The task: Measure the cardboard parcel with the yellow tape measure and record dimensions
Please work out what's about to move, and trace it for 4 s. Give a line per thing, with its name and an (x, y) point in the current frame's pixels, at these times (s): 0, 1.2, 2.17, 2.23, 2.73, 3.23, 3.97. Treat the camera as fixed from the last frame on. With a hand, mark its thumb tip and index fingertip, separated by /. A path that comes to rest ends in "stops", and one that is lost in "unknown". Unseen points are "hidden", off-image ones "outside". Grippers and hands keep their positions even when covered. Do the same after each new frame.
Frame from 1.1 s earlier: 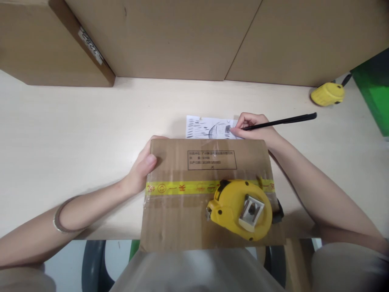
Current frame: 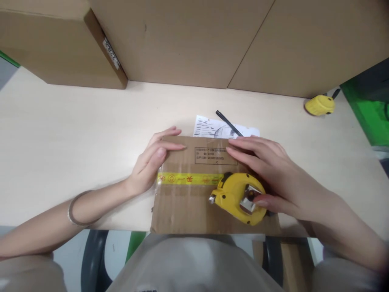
yellow tape measure with metal clip: (241, 199) (192, 168) (254, 165) (259, 165) (246, 198) (258, 213) hidden
left hand: (162, 152)/(180, 145) (153, 153)/(177, 153) (168, 170)/(179, 150) (168, 169)/(179, 149) (169, 187)/(186, 165) (220, 247)/(219, 202) (218, 254)/(246, 227)
right hand: (252, 201)/(230, 148) (182, 185)/(164, 168) unknown

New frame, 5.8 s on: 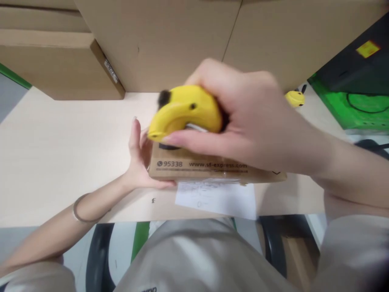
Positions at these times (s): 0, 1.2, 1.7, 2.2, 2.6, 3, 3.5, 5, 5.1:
small cardboard parcel with yellow tape: (216, 158) (216, 151) (207, 168) (200, 175) stops
yellow tape measure with metal clip: (187, 114) hidden hidden (205, 164) (206, 161) stops
black pen: (210, 118) (210, 118) (210, 118) (210, 118) (210, 118) (219, 120) (272, 121) (251, 120) (251, 120)
left hand: (174, 186)/(143, 124) (172, 188)/(160, 142) (145, 147)/(158, 133) (163, 143)/(166, 138) (162, 142)/(164, 143) (160, 141)/(165, 142) stops

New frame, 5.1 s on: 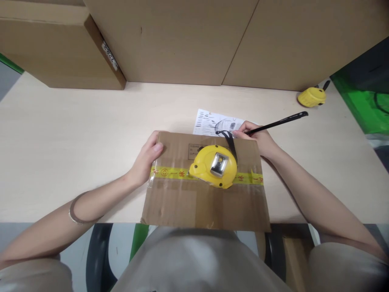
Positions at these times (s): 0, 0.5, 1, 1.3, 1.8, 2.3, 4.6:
yellow tape measure with metal clip: (215, 166) (215, 166) (215, 166) (215, 166) (215, 166) (215, 166) (188, 167)
black pen: (277, 123) (277, 123) (277, 123) (277, 123) (278, 123) (278, 124) (230, 123)
left hand: (162, 141)/(170, 142) (161, 140)/(169, 142) (161, 141)/(169, 142) (162, 141)/(169, 141) (161, 142)/(168, 143) (161, 141)/(168, 142) (160, 159)/(175, 143)
right hand: (230, 133)/(241, 137) (233, 132)/(241, 137) (232, 131)/(240, 137) (232, 132)/(240, 137) (232, 132)/(241, 138) (232, 131)/(240, 137) (182, 174)/(166, 162)

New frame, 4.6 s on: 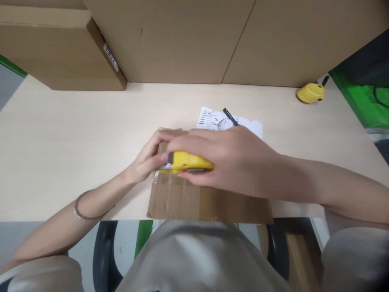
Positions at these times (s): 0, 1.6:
yellow tape measure with metal clip: (191, 162) (264, 194)
left hand: (164, 155)/(178, 140) (202, 211)/(219, 184)
right hand: (186, 169)/(170, 158) (261, 196)/(244, 184)

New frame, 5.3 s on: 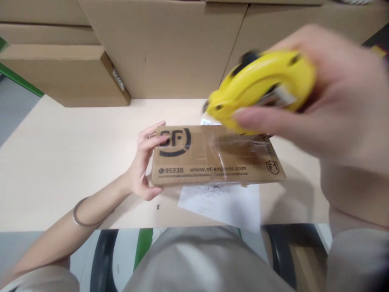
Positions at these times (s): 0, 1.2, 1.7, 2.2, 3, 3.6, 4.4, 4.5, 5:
small cardboard parcel with yellow tape: (216, 156) (214, 156) (205, 176) (209, 190) (209, 192) (209, 191) (209, 188) stops
yellow tape measure with metal clip: (263, 91) hidden hidden (209, 168) (209, 156) stops
black pen: (227, 128) (227, 128) (227, 128) (227, 128) (239, 129) (260, 129) (259, 134) stops
left hand: (162, 196)/(165, 138) (164, 191)/(167, 144) (143, 176)/(149, 134) (169, 147)/(175, 149) (166, 151)/(180, 152) (166, 151)/(180, 153) (167, 149)/(179, 151) stops

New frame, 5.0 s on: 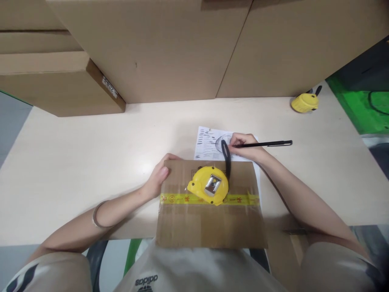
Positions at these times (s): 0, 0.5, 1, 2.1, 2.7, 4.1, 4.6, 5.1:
yellow tape measure with metal clip: (209, 185) (209, 185) (209, 185) (209, 185) (209, 185) (173, 197) (275, 189) (275, 195)
black pen: (262, 144) (271, 149) (268, 144) (255, 123) (232, 137) stops
left hand: (166, 166)/(179, 163) (165, 171)/(180, 164) (164, 169)/(180, 162) (165, 165)/(178, 161) (163, 183)/(181, 169) (136, 167)/(179, 170) (170, 191)/(182, 169) (169, 189)/(181, 168)
right hand: (224, 149)/(234, 148) (228, 148)/(238, 149) (228, 148)/(238, 151) (228, 141)/(241, 149) (224, 216)/(218, 161) (161, 209)/(153, 188) (260, 193)/(252, 181) (258, 202)/(247, 185)

